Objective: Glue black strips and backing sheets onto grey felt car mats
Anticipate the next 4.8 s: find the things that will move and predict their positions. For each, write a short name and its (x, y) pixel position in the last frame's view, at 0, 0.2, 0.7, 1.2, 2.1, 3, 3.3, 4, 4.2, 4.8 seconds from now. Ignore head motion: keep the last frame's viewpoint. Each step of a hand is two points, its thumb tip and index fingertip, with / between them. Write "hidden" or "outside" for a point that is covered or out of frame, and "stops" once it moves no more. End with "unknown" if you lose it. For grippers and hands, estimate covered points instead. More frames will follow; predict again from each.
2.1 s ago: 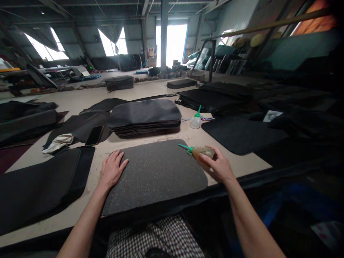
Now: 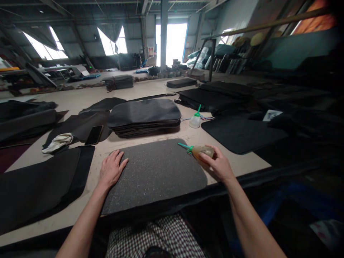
amber glue bottle with green nozzle: (203, 152) (203, 152) (203, 152) (202, 152) (202, 152) (202, 152) (203, 152) (216, 152) (215, 153) (190, 151)
left hand: (126, 160)/(123, 153) (126, 160)/(123, 153) (126, 160)/(123, 153) (126, 160)/(123, 153) (126, 160)/(123, 153) (126, 160)/(123, 153) (126, 161)/(123, 153) (125, 161)/(123, 153) (125, 160)/(123, 153) (116, 157)/(116, 153)
right hand: (201, 155)/(205, 148) (202, 155)/(205, 148) (201, 155)/(205, 147) (202, 155)/(205, 148) (201, 155)/(205, 148) (201, 154)/(205, 148) (202, 154)/(206, 148) (223, 146)/(215, 146) (222, 146)/(212, 146) (191, 154)/(188, 145)

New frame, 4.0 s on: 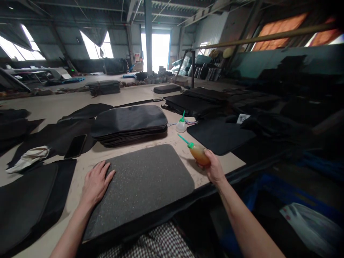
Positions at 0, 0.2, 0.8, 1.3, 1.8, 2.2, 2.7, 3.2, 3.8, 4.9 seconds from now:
amber glue bottle with green nozzle: (200, 156) (199, 157) (176, 158) (126, 168) (103, 196) (102, 181) (105, 166) (106, 160) (113, 156) (174, 140)
left hand: (112, 172)/(110, 164) (111, 172)/(110, 164) (101, 169)/(101, 164) (130, 203)/(127, 184) (136, 209)/(129, 184) (135, 208)/(130, 183) (133, 207)/(130, 181) (135, 206)/(130, 180) (130, 184)/(123, 168) (129, 185)/(124, 171)
right hand: (205, 150)/(199, 150) (205, 150)/(196, 151) (177, 161)/(174, 152) (123, 173)/(128, 160) (100, 205)/(101, 185) (99, 190)/(100, 173) (101, 172)/(104, 158) (103, 165)/(108, 154) (109, 160)/(112, 150) (171, 143)/(174, 135)

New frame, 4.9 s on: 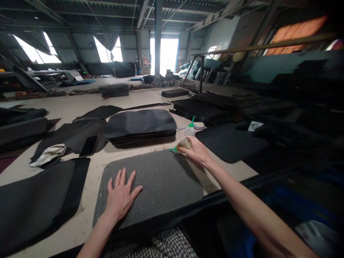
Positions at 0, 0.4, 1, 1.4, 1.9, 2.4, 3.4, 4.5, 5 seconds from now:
amber glue bottle with green nozzle: (184, 145) (202, 144) (125, 210) (128, 214) (187, 197) (239, 190) (219, 164) hidden (199, 151)
left hand: (139, 186)/(134, 172) (134, 182)/(131, 170) (92, 217)/(94, 216) (101, 216)/(104, 215) (102, 214)/(103, 213) (101, 214)/(99, 214) (155, 187)/(155, 180) (62, 208)/(65, 196) (65, 210)/(53, 216)
right hand: (181, 148)/(184, 140) (196, 146)/(202, 141) (119, 220)/(123, 199) (122, 225)/(125, 203) (181, 203)/(182, 186) (234, 192)/(232, 180) (215, 165)/(217, 159) unknown

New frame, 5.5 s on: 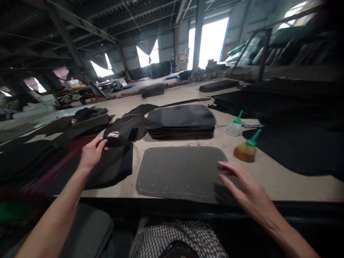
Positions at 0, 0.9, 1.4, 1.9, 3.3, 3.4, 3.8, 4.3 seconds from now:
black fabric strip: (113, 145) (204, 183) (205, 180) (208, 175) (207, 172) stops
left hand: (107, 141)/(107, 142) (190, 151)/(187, 152) (198, 148)/(197, 147) (200, 149)/(200, 145) (199, 151)/(199, 151) (199, 150)/(198, 149) (178, 145)/(177, 142) (125, 174)/(127, 167)

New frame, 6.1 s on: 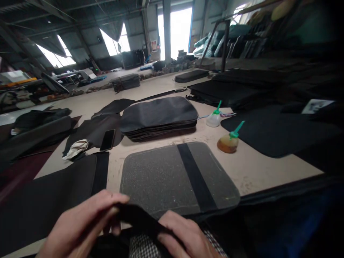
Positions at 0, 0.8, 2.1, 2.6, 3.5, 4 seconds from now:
black fabric strip: (141, 219) (152, 188) (150, 181) (149, 180) (147, 185) (146, 185)
left hand: (112, 199)/(123, 190) (147, 153)/(146, 153) (146, 163)/(147, 157) (142, 154)/(143, 153) (147, 152)/(147, 152) (147, 152)/(145, 152)
right hand: (162, 232)/(155, 234) (158, 199)/(156, 194) (150, 210)/(149, 206) (152, 213)/(152, 218) (170, 205)/(162, 205) (162, 213)/(154, 207)

